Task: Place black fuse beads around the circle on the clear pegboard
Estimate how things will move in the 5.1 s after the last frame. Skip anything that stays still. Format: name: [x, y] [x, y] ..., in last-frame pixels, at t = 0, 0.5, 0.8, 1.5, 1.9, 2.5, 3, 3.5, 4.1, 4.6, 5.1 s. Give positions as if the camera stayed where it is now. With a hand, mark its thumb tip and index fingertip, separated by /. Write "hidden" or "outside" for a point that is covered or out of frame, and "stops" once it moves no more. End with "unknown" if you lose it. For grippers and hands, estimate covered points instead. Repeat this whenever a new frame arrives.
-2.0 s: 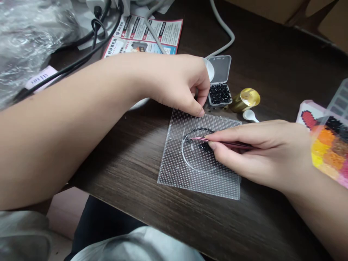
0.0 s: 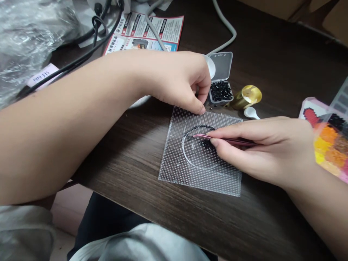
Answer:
pink tweezers: [226, 140] [225, 142] [238, 138] [234, 142] [240, 138] [222, 145] stops
right hand: [215, 138]/[200, 140] [213, 140]/[198, 143] [218, 137]/[207, 141] [220, 143]/[207, 146] [221, 138]/[209, 144] [212, 141]/[195, 148] [211, 143]/[195, 150] [212, 142]/[195, 151] [215, 142]/[197, 151] [211, 142]/[195, 150] [214, 141]/[197, 142]

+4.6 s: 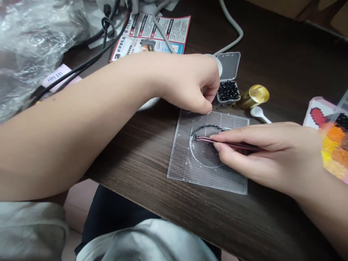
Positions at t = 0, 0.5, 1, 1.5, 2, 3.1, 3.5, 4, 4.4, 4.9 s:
right hand: [217, 141]/[202, 147] [221, 139]/[204, 140] [219, 140]/[202, 143] [221, 138]/[203, 139] [219, 139]/[202, 141] [219, 138]/[205, 137] [220, 139]/[204, 138] [222, 139]/[205, 139] [220, 139]/[202, 141] [218, 140]/[204, 143]

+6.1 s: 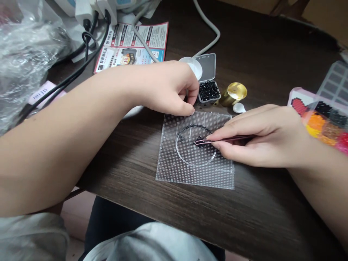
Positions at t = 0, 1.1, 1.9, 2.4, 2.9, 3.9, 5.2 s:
pink tweezers: [226, 139] [226, 138] [226, 137] [211, 138] stops
right hand: [214, 141]/[203, 147] [210, 143]/[200, 142] [211, 139]/[200, 141] [202, 138]/[188, 138] [199, 137]/[187, 137] [201, 138]/[185, 144] [203, 137]/[187, 140]

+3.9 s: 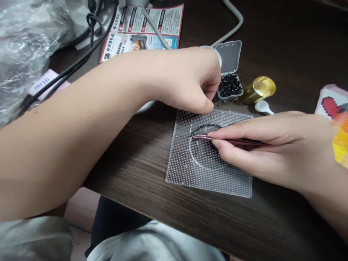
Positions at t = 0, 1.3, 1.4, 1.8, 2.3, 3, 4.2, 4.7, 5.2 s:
pink tweezers: [229, 141] [230, 140] [229, 140] [229, 141] [231, 142] [234, 141] [228, 138] [251, 130] [252, 120]
right hand: [218, 139]/[200, 144] [220, 137]/[202, 140] [219, 137]/[201, 139] [220, 139]/[199, 148] [220, 140]/[202, 145] [220, 140]/[204, 146] [214, 138]/[200, 140] [224, 135]/[223, 133] [223, 122]/[220, 119]

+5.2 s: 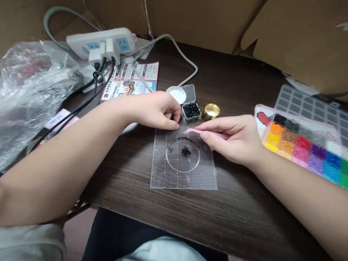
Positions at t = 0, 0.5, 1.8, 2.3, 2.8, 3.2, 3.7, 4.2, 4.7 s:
pink tweezers: [207, 133] [206, 132] [200, 137] [205, 132] [203, 132] [205, 140] [207, 133] [203, 145] [198, 148]
clear square pegboard: [183, 155] [177, 156] [176, 157] [177, 157] [171, 156] [158, 157] [157, 155] [152, 157] [160, 157]
left hand: [174, 130]/[170, 128] [163, 132]/[165, 130] [167, 128]/[165, 129] [166, 128]/[165, 129] [162, 134]/[170, 125] [163, 132]/[168, 127] [165, 134]/[162, 130] [161, 135]/[158, 131] [164, 127]/[161, 129]
right hand: [188, 136]/[188, 134] [191, 135]/[189, 134] [190, 143]/[190, 145] [190, 142]/[210, 148] [195, 137]/[184, 134] [192, 144]/[191, 142] [194, 138]/[199, 141] [193, 151]/[194, 151] [189, 150]/[190, 156]

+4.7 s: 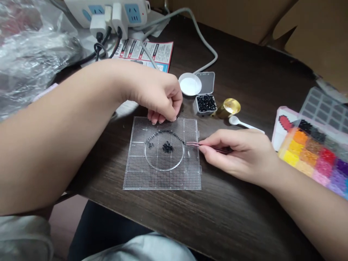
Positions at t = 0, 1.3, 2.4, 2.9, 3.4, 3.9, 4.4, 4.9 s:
pink tweezers: [209, 147] [206, 146] [207, 146] [207, 146] [211, 134] [216, 129] stops
left hand: [171, 118]/[167, 120] [171, 118]/[169, 118] [171, 119]/[170, 120] [170, 120]/[169, 119] [169, 123]/[168, 119] [176, 123]/[168, 112] [180, 114]/[178, 115] [182, 128]/[180, 136]
right hand: [198, 148]/[198, 155] [199, 146]/[198, 156] [197, 147]/[199, 155] [198, 146]/[199, 155] [198, 138]/[203, 141] [196, 135]/[206, 135] [201, 133]/[206, 133] [203, 134]/[206, 135]

